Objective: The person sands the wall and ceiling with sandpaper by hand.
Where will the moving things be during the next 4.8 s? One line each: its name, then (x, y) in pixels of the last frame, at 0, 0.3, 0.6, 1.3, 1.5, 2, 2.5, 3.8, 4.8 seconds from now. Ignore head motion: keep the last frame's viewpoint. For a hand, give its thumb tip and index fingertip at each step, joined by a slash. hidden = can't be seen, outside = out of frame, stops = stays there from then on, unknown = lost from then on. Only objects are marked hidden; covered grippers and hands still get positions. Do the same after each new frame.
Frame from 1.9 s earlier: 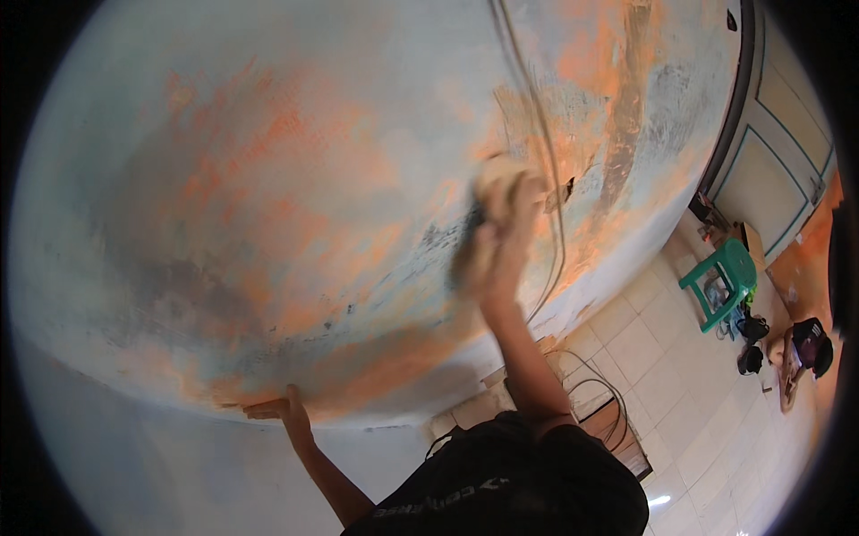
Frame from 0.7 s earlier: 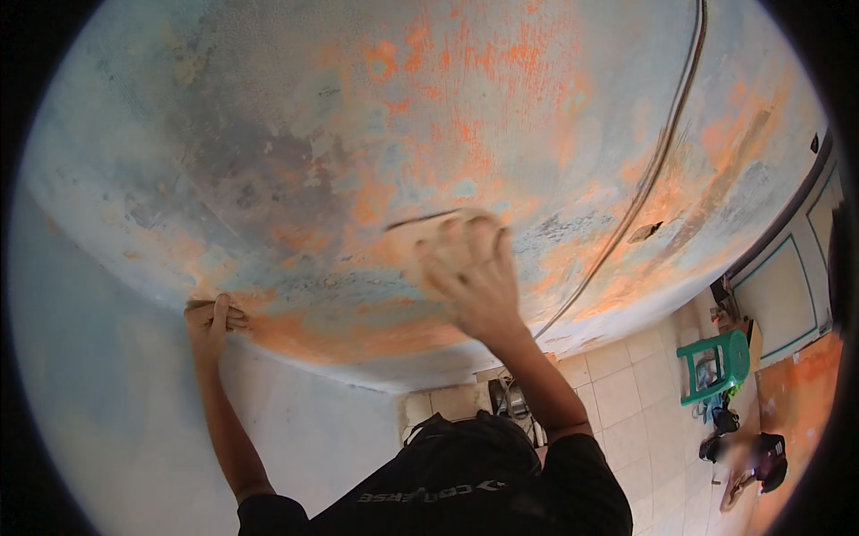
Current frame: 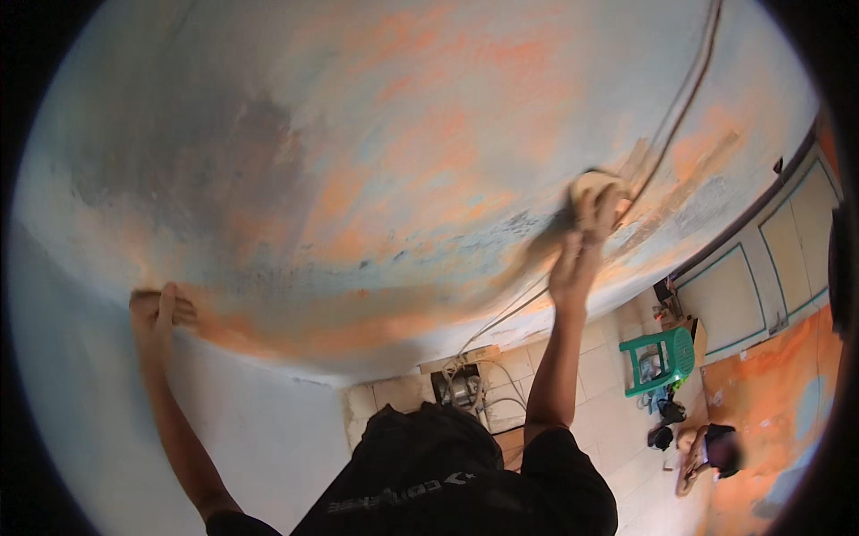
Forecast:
folded tan sandpaper pad: (597, 198) (516, 180) (444, 228) (593, 212) (445, 229) (608, 210) (581, 220) (541, 225) (551, 219)
left hand: (173, 280)/(186, 307) (177, 273)/(185, 299) (179, 284)/(183, 300) (163, 282)/(132, 246) (160, 286)/(128, 254) stops
right hand: (576, 227)/(587, 188) (489, 229)/(509, 182) (437, 271)/(430, 228) (558, 230)/(571, 218) (421, 263)/(439, 222) (582, 231)/(600, 204) (559, 243)/(573, 214) (505, 252)/(525, 211) (527, 243)/(549, 229)

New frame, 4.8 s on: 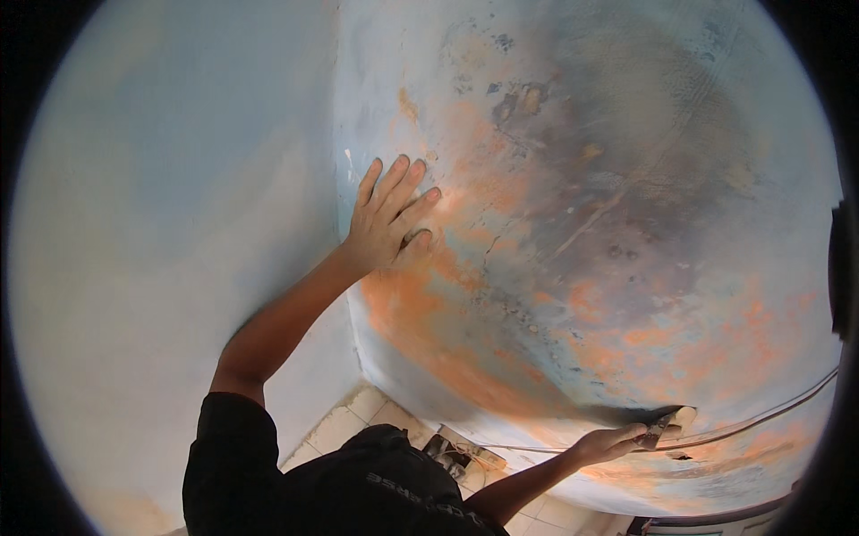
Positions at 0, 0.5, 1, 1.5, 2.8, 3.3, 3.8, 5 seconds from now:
folded tan sandpaper pad: (667, 425) (612, 372) (584, 343) (531, 291) (591, 333) (685, 446) (676, 441) (686, 453)
right hand: (646, 430)/(657, 428) (578, 386)/(618, 364) (552, 362)/(573, 325) (500, 327)/(511, 279) (554, 359)/(572, 325) (666, 446)/(684, 439) (651, 441)/(678, 437) (667, 450)/(691, 446)

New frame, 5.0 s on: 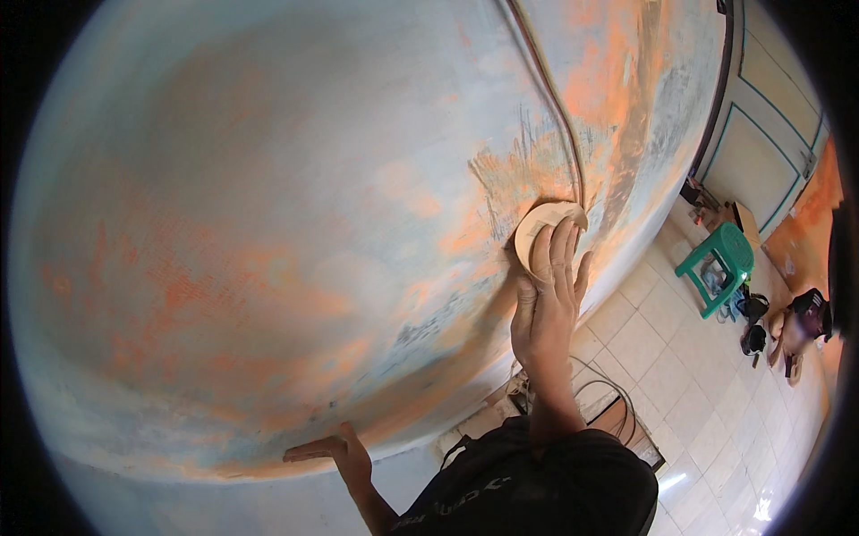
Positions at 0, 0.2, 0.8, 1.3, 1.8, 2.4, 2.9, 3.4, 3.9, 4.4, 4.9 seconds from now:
folded tan sandpaper pad: (550, 239) (551, 230) (508, 266) (489, 300) (506, 307) (410, 371) (386, 339) (351, 418) (359, 414) (366, 409) (257, 452)
left hand: (345, 422)/(333, 419) (353, 421)/(340, 418) (353, 433)/(301, 441) (337, 453)/(293, 455) (339, 457)/(294, 455) (341, 458)/(297, 455) (369, 476)/(351, 462) (379, 482)/(354, 468) (385, 440)/(367, 427) (380, 418)/(364, 417) (270, 448)/(257, 443)
right hand: (526, 274)/(541, 228) (527, 273)/(541, 228) (501, 309)/(508, 263) (495, 338)/(493, 295) (497, 340)/(502, 304) (413, 399)/(407, 365) (400, 379)/(376, 341) (372, 442)/(351, 429) (387, 436)/(378, 428) (398, 415)/(382, 408) (404, 389)/(387, 384)

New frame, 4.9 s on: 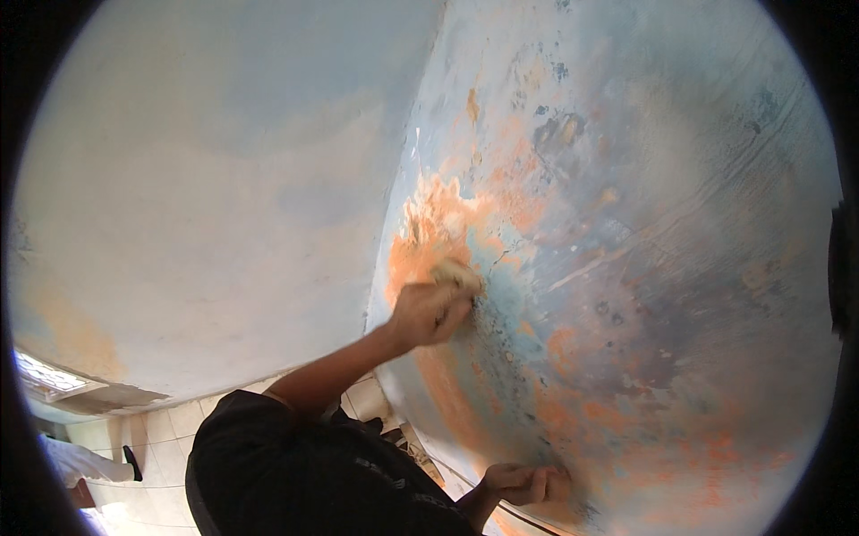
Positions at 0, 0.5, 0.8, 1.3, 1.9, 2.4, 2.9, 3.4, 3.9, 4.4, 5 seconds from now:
folded tan sandpaper pad: (455, 280) (430, 226) (415, 199) (415, 190) (417, 202) (520, 387) (505, 390) (497, 365) (584, 469) (575, 474) (586, 477)
left hand: (461, 301)/(469, 286) (441, 238)/(441, 222) (425, 216)/(431, 200) (430, 206)/(438, 191) (431, 217)/(436, 216) (500, 396)/(502, 383) (470, 415)/(490, 402) (438, 378)/(459, 369) (415, 306)/(427, 268) (417, 309)/(428, 271) unknown
right hand: (531, 475)/(542, 468) (539, 465)/(553, 457) (542, 463)/(558, 457) (539, 467)/(559, 458) (537, 465)/(560, 456) (532, 462)/(557, 455) (492, 401)/(504, 392) (498, 381)/(502, 365) (579, 463)/(606, 474) (572, 482)/(595, 481) (567, 454)/(608, 473)

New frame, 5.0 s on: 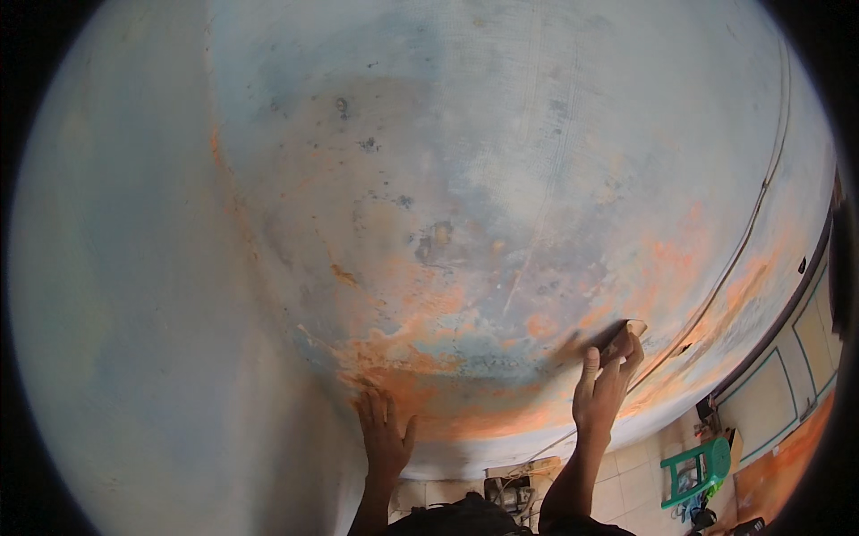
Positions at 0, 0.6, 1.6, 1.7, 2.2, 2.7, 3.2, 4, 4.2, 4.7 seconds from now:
folded tan sandpaper pad: (620, 342) (626, 338) (614, 362) (625, 352) (655, 338) (689, 316) (633, 358) (632, 328) (668, 319) (686, 319)
right hand: (597, 350)/(625, 325) (600, 349)/(623, 322) (599, 380)/(607, 347) (610, 369)/(619, 336) (634, 353)/(650, 321) (664, 329)/(678, 304) (614, 368)/(627, 344) (605, 347)/(612, 316) (628, 330)/(646, 306) (645, 332)/(665, 309)

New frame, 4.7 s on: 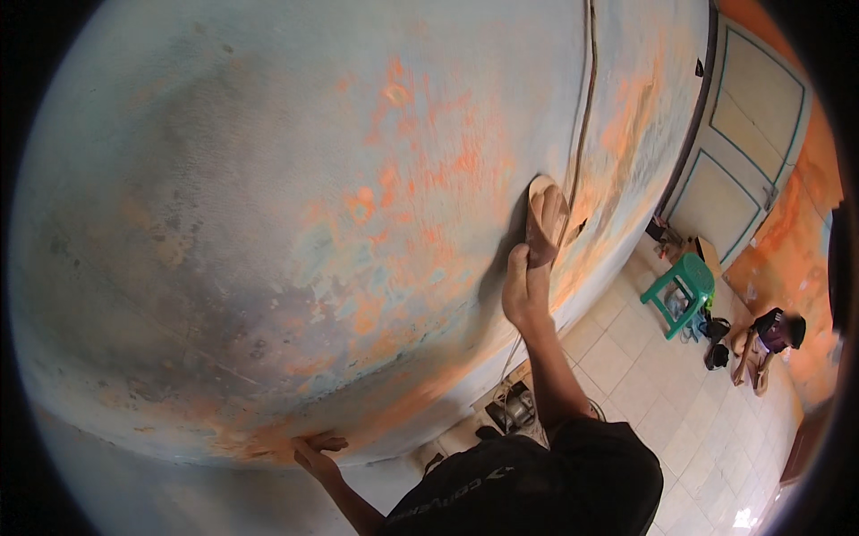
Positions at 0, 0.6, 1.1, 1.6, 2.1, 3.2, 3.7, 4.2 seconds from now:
folded tan sandpaper pad: (546, 217) (530, 220) (533, 210) (499, 237) (387, 370) (413, 379) (327, 405) (316, 406)
left hand: (289, 441)/(332, 438) (290, 442)/(330, 439) (292, 444)/(331, 439) (293, 442)/(330, 437) (295, 441)/(332, 437) (380, 428)/(375, 416) (365, 433)/(318, 436) (358, 421)/(318, 411)
right hand: (493, 262)/(506, 220) (484, 263)/(490, 218) (501, 258)/(500, 205) (466, 280)/(463, 238) (391, 386)/(363, 362) (420, 403)/(396, 382) (347, 429)/(320, 406) (344, 429)/(310, 396)

